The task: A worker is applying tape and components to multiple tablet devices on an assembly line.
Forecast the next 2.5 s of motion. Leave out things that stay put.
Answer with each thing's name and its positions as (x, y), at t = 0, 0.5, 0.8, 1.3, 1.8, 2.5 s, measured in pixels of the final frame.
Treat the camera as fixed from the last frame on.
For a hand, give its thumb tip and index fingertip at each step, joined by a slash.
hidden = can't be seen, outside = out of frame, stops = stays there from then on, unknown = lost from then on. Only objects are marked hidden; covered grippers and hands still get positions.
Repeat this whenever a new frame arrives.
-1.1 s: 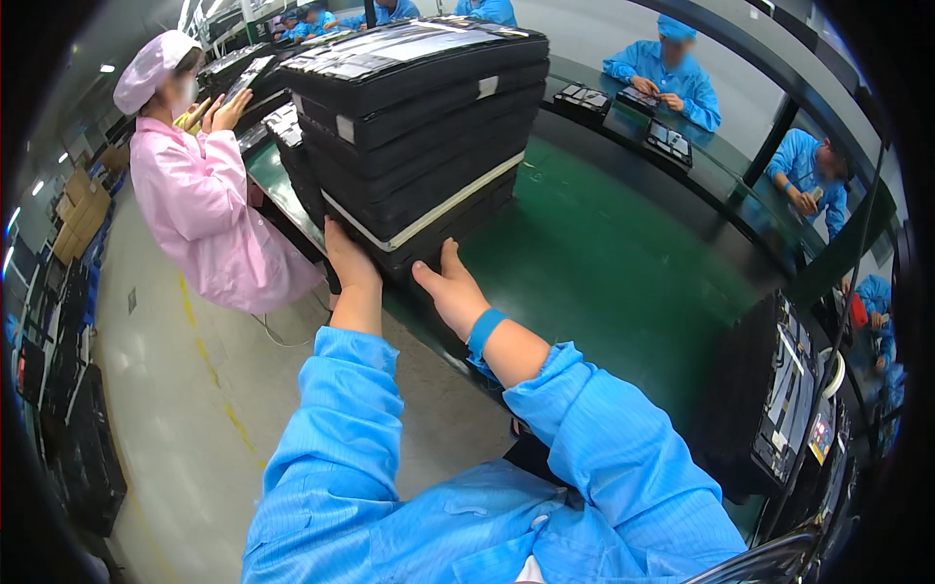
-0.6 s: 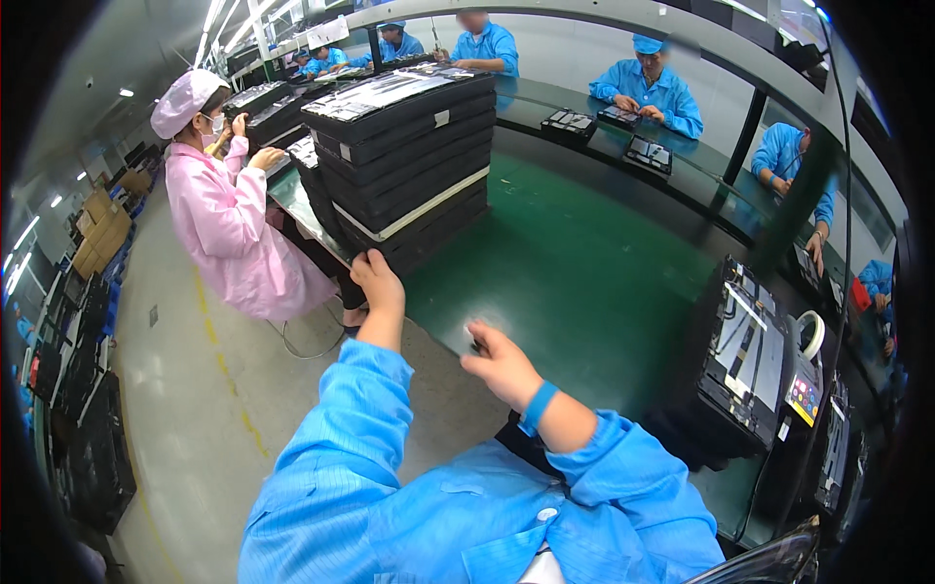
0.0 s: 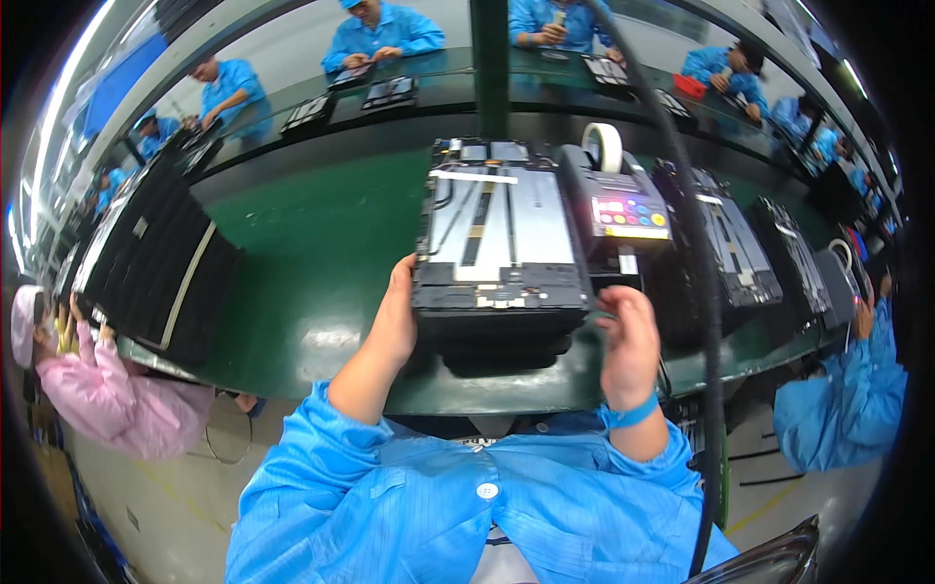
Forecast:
stack of open tablets with silver backing: (497, 248) (479, 311) (473, 341) (480, 329) stops
translucent tape strip: (624, 264) (624, 264) (624, 264) (624, 256) (462, 381) (407, 236)
translucent tape strip: (633, 264) (633, 264) (633, 264) (632, 255) (474, 386) (448, 171)
left hand: (398, 271)/(427, 266) (412, 327)/(440, 319) (381, 365)/(417, 356) (316, 363)/(353, 343) (441, 402)/(437, 361) (393, 275)/(389, 255)
right hand: (621, 301)/(603, 293) (572, 376)/(548, 345) (638, 303)/(616, 302) (627, 262)/(616, 276) (496, 395)/(499, 391) (461, 252)/(449, 205)

